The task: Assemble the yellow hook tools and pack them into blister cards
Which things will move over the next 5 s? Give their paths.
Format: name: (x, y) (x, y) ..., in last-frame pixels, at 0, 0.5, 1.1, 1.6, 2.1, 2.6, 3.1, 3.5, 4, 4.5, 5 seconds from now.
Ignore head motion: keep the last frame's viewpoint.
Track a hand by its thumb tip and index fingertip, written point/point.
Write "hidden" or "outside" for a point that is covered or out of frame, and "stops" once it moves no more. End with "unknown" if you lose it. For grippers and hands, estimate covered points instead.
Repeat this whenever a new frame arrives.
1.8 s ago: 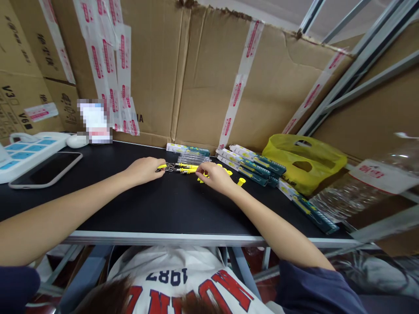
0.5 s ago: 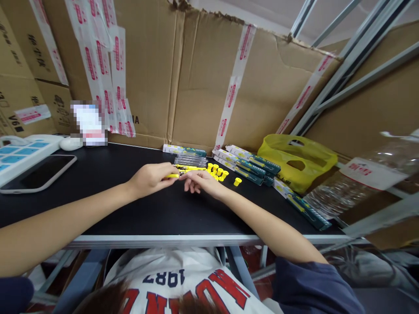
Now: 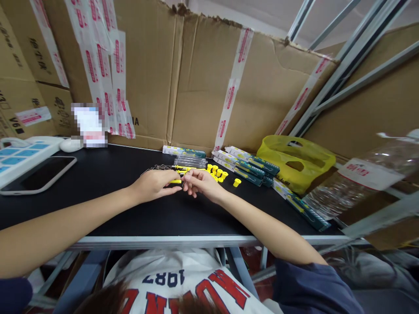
left hand: (179, 189)/(178, 185) (179, 187)/(176, 191) (178, 183)/(177, 190) (184, 192)/(178, 200) (182, 185)/(179, 181) (177, 187)/(176, 188) (178, 184)/(175, 189) (180, 187)/(177, 190) (178, 185)/(175, 193) (176, 189)/(176, 197) (179, 188)/(175, 197)
right hand: (184, 176)/(184, 181) (184, 176)/(189, 183) (185, 186)/(182, 182) (183, 188)/(183, 190) (179, 188)/(185, 189) (179, 188)/(183, 185) (181, 183)/(186, 185) (180, 187)/(185, 189) (181, 186)/(186, 189) (181, 190)/(189, 191) (181, 191)/(189, 193)

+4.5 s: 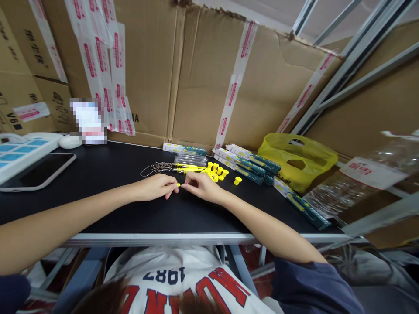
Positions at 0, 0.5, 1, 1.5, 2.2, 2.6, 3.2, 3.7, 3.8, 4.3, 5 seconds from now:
right hand: (181, 188)/(189, 189) (182, 188)/(189, 191) (180, 188)/(188, 191) (182, 189)/(184, 190) (182, 190)/(184, 191) (181, 190)/(184, 194) (180, 191)/(184, 195) (180, 189)/(182, 192) stops

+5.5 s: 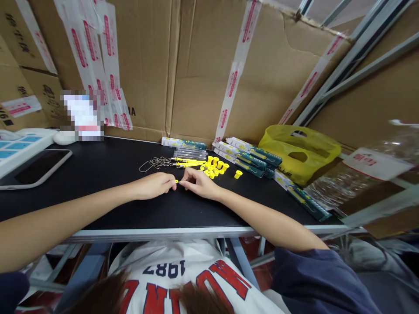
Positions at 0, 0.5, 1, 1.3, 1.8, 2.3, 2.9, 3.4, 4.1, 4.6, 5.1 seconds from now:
yellow spring hook tool: (176, 181) (176, 181) (176, 179) (176, 178) (167, 186) (165, 186) (170, 184) (178, 175) (177, 172) (177, 178) (178, 182)
left hand: (176, 181)/(174, 191) (175, 181)/(175, 190) (175, 180)/(177, 183) (179, 179)/(177, 180) (182, 176)/(177, 178) (179, 173)/(176, 174) (186, 173)/(176, 180) (182, 177)/(171, 187) (179, 174)/(171, 177) (178, 180)/(174, 179) (180, 184)/(175, 182)
right hand: (179, 184)/(186, 184) (178, 182)/(184, 183) (177, 179)/(184, 181) (178, 178)/(185, 181) (179, 176)/(185, 178) (182, 174)/(185, 178) (179, 182)/(183, 179) (182, 178)/(188, 179) (190, 175)/(189, 169) (186, 179)/(182, 174) (180, 181)/(185, 186)

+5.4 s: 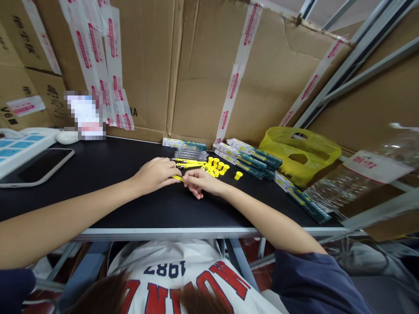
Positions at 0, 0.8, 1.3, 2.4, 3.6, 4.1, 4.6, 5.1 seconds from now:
yellow spring hook tool: (177, 178) (180, 159) (172, 157) (167, 166) (159, 174) (160, 174) (165, 176) (166, 176)
small flat yellow plastic clip: hidden hidden hidden hidden hidden hidden (198, 173) (189, 172)
left hand: (179, 180)/(178, 177) (176, 162)/(175, 141) (174, 153)/(174, 147) (177, 157)/(181, 162) (172, 160)/(172, 162) (173, 159)/(174, 164) (180, 171)/(175, 171) (180, 172)/(178, 175)
right hand: (182, 178)/(186, 185) (182, 179)/(179, 181) (180, 182)/(176, 186) (187, 169)/(180, 163) (219, 155)/(218, 156) (208, 169)/(204, 168) (204, 174)/(200, 174) (187, 175)/(192, 173)

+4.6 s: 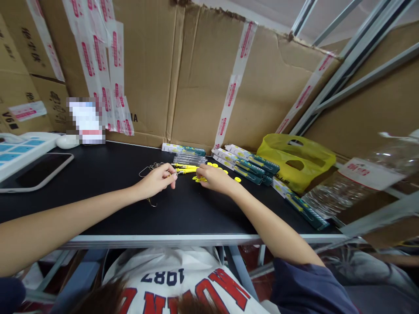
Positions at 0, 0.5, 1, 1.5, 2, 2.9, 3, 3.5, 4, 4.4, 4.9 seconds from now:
yellow spring hook tool: (164, 181) (165, 182) (166, 183) (167, 184) (168, 185) (165, 186) (165, 186) (164, 190) (161, 195) (163, 198) (158, 190)
small flat yellow plastic clip: (196, 179) (188, 177) (184, 179) (185, 187) (183, 184) (186, 181) (186, 182) (184, 183) (187, 181) (189, 182) (178, 170)
left hand: (179, 176)/(174, 177) (179, 178)/(177, 180) (180, 180)/(179, 183) (179, 182)/(180, 185) (178, 181)/(179, 184) (179, 179)/(174, 190) (180, 179)/(173, 191) (182, 182)/(174, 193) (182, 183)/(176, 193) (185, 188)/(186, 191) (175, 172)/(175, 178)
right hand: (202, 180)/(199, 179) (186, 181)/(191, 179) (180, 187)/(188, 183) (181, 188)/(186, 185) (179, 190)/(187, 186) (182, 185)/(189, 183) (182, 185)/(188, 182) (183, 184)/(189, 185) (189, 178)/(190, 182) (190, 177)/(189, 174) (201, 163)/(200, 162)

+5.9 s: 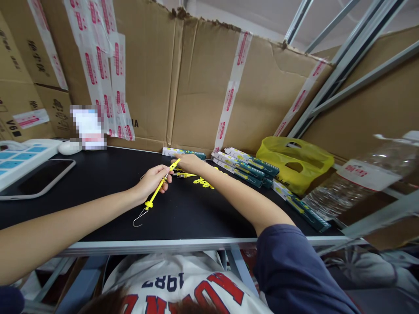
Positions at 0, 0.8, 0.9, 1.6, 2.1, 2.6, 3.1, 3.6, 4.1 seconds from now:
yellow spring hook tool: (157, 189) (158, 192) (158, 192) (160, 193) (166, 189) (172, 184) (172, 185) (173, 185) (169, 187)
small flat yellow plastic clip: (175, 164) (177, 165) (179, 168) (185, 177) (185, 177) (186, 176) stops
clear plastic blister shell: hidden (208, 156) (216, 158) (200, 167) (198, 168) (196, 169) (196, 169) (196, 170) (192, 174)
left hand: (172, 168)/(173, 173) (174, 171)/(174, 176) (175, 173)/(175, 178) (181, 183)/(177, 186) (173, 184)/(175, 179) (174, 187)/(178, 178) (172, 187)/(180, 176) (173, 189)/(181, 176) (177, 181)/(182, 174)
right hand: (178, 164)/(174, 165) (217, 137)/(222, 134) (230, 141)/(236, 141) (216, 155)/(221, 157) (213, 156)/(218, 159) (214, 155)/(219, 159) (213, 156)/(218, 160) (210, 159)/(216, 162) (204, 166)/(209, 168)

